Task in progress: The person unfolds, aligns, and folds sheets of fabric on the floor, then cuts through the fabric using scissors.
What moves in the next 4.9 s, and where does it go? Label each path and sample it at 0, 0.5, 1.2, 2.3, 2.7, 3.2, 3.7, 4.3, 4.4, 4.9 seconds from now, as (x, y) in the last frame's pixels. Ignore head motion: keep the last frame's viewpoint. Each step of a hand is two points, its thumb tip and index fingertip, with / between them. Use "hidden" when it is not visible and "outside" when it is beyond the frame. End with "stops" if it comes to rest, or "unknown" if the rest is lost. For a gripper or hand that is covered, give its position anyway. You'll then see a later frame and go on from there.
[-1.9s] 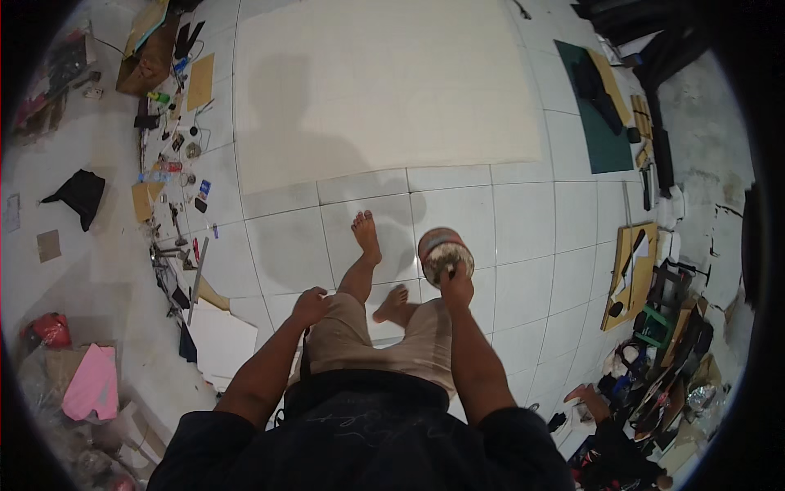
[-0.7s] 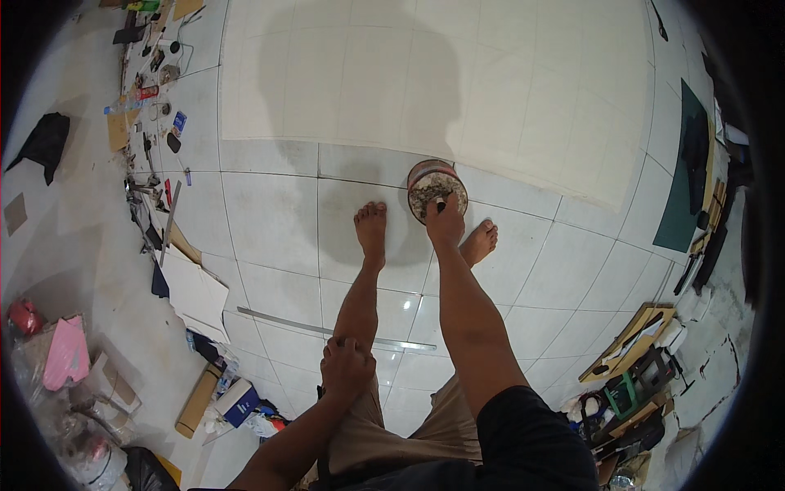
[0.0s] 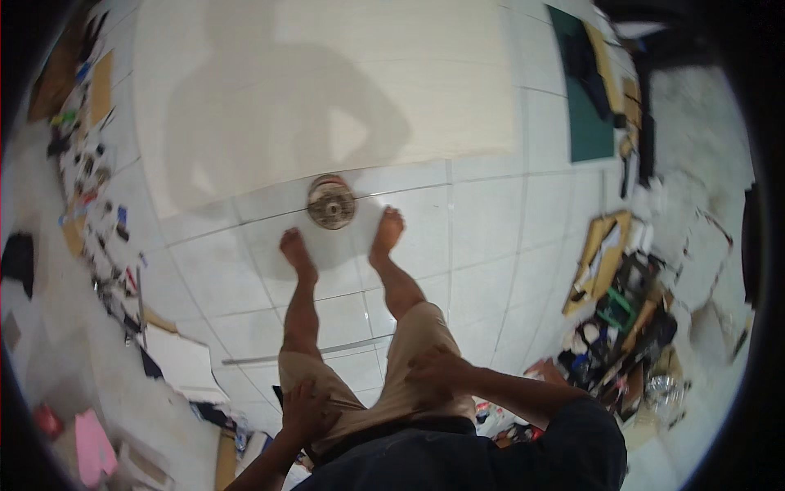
cut cream fabric sheet: (325, 92) (325, 92) (340, 57) (295, 57) (322, 38) (341, 39) (334, 37) (341, 38) (336, 34) (334, 48)
left hand: (335, 403)/(324, 383) (273, 316)/(277, 311) (243, 197)/(248, 184) (179, 175)/(172, 174) (223, 163)/(215, 139) (210, 157)/(207, 143) (207, 150)/(194, 149) (191, 151)/(193, 152) (191, 151)/(193, 151) (196, 172)/(191, 175)
right hand: (416, 384)/(408, 365) (381, 273)/(379, 267) (414, 160)/(408, 150) (483, 113)/(487, 106) (441, 119)/(445, 98) (464, 103)/(475, 95) (528, 104)/(532, 109) (475, 107)/(472, 108) (477, 107)/(477, 107) (485, 122)/(492, 123)

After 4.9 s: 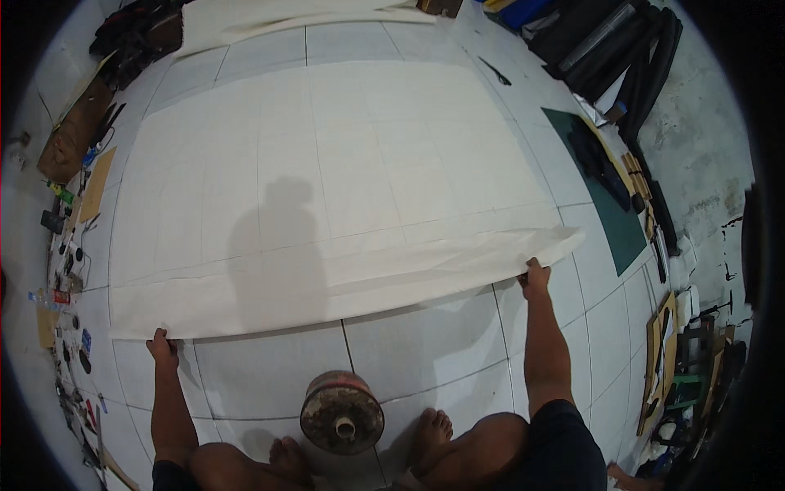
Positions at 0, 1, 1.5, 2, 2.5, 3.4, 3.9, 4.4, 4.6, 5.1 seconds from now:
cut cream fabric sheet: (331, 196) (350, 194) (321, 229) (322, 257) (328, 252) (366, 218) (567, 85) hidden (736, 291) (703, 207)
left hand: (159, 328)/(155, 330) (165, 288)/(161, 297) (135, 332)/(135, 339) (188, 319)/(170, 306) (171, 336)/(149, 347) (292, 225)/(276, 201) (485, 48)/(449, 62) unknown
right hand: (526, 259)/(532, 258) (508, 232)/(504, 238) (559, 249)/(571, 242) (507, 249)/(512, 246) (518, 234)/(531, 232) (540, 324)/(546, 319) (577, 415)/(584, 376) unknown

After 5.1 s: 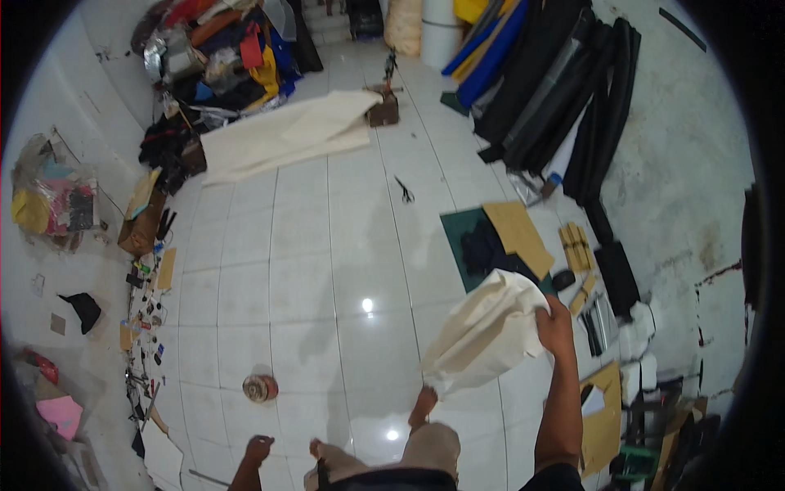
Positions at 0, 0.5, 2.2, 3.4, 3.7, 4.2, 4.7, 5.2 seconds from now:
cut cream fabric sheet: (488, 329) (538, 260) (507, 262) stops
long cream fabric sheet: (288, 133) (288, 133) (288, 133) (288, 133) (288, 133) (298, 148) (291, 142) (291, 157)
left hand: (277, 444)/(272, 441) (310, 423)/(302, 421) (336, 240)/(325, 247) (320, 217)/(312, 222) (299, 207)/(293, 211) (278, 176)/(276, 178) (296, 141)/(294, 143) (259, 170)/(259, 176)
right hand: (543, 311)/(541, 301) (578, 305)/(582, 300) (417, 204)/(417, 204) (377, 194)/(379, 188) (328, 155)/(329, 150) (321, 124)/(322, 126) (288, 129)/(289, 132) (285, 147)/(301, 144)

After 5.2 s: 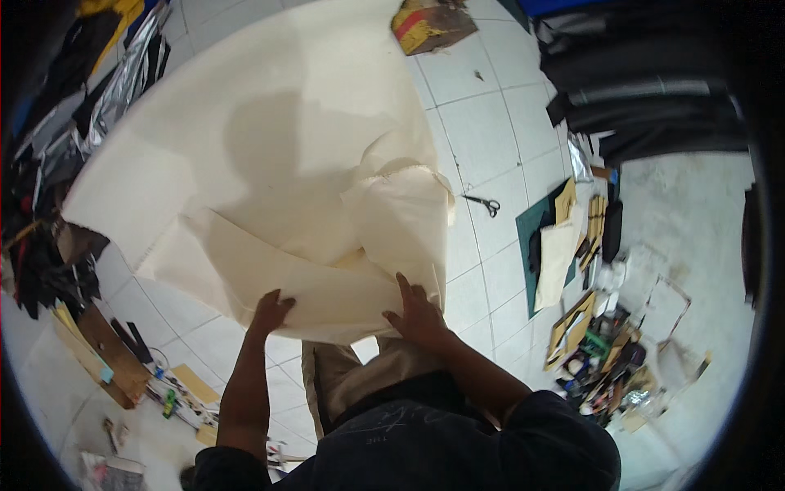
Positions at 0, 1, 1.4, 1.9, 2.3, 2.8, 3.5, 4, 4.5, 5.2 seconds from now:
long cream fabric sheet: (282, 178) (321, 349) (345, 382) (297, 397) (342, 437) (356, 460) (394, 482) (396, 460) (373, 410) (369, 353)
left hand: (297, 310)/(290, 302) (361, 410)/(324, 396) (349, 453)/(344, 444) (333, 473)/(331, 469) outside/(324, 490) outside outside outside/(360, 490) (355, 456)/(353, 452) (362, 399)/(349, 395)
right hand: (388, 316)/(405, 276) (419, 469)/(411, 466) (443, 458)/(440, 451) (451, 434)/(454, 420) (434, 460)/(436, 450) (434, 478)/(433, 478) outside/(457, 490) (449, 461)/(451, 463) (433, 439)/(435, 435) (410, 380)/(418, 367)

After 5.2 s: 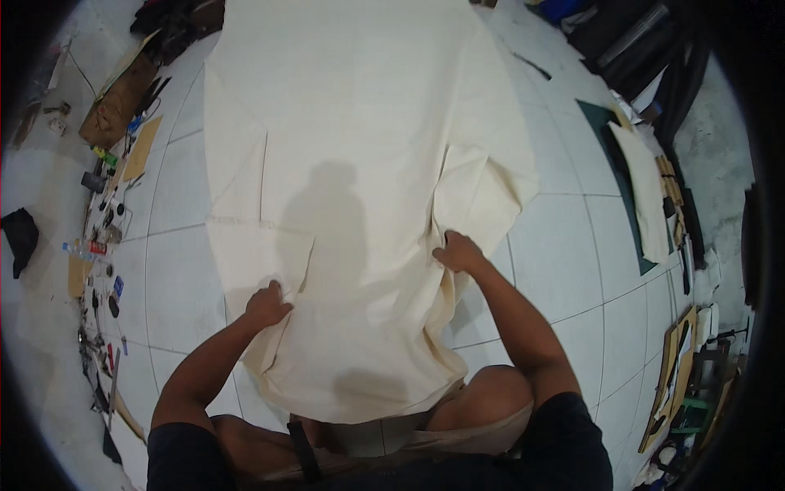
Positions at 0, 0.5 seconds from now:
long cream fabric sheet: (362, 196) (319, 110)
left hand: (296, 306)/(277, 288) (57, 157)/(66, 153)
right hand: (430, 257)/(452, 238) (608, 82)/(616, 76)

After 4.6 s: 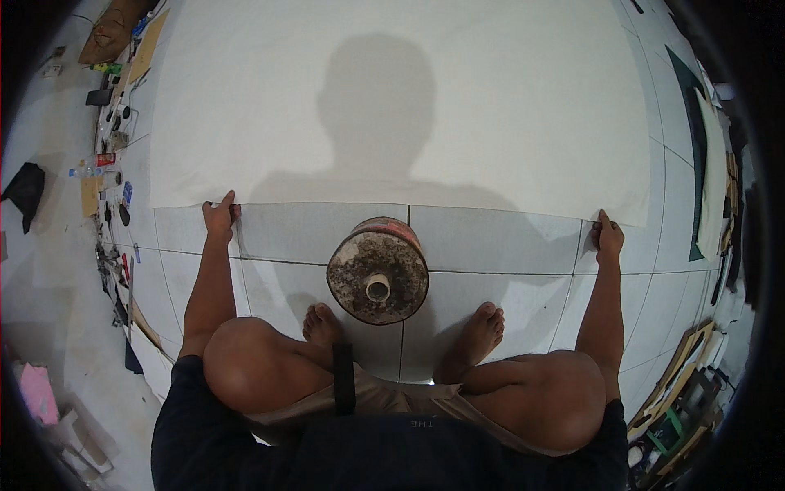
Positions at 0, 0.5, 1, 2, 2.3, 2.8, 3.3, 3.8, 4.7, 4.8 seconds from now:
long cream fabric sheet: (399, 104) (390, 116) (405, 82) (487, 30) (506, 38) (507, 39) (420, 75) (390, 120) (317, 81) (306, 63)
left hand: (234, 192)/(217, 199) (235, 202)/(215, 208) (237, 199)/(216, 203) (238, 201)/(238, 208) (238, 199)/(238, 209) (231, 196)/(234, 209) (229, 204)/(229, 217) (237, 206)/(239, 218) (269, 200)/(238, 192) (272, 200)/(241, 190)
right hand: (601, 211)/(600, 226) (602, 225)/(601, 239) (605, 228)/(603, 240) (608, 217)/(601, 228) (602, 217)/(597, 229) (589, 222)/(586, 232) (588, 214)/(584, 224) (598, 224)/(595, 235) (388, 302)/(388, 270) (389, 300)/(391, 271)

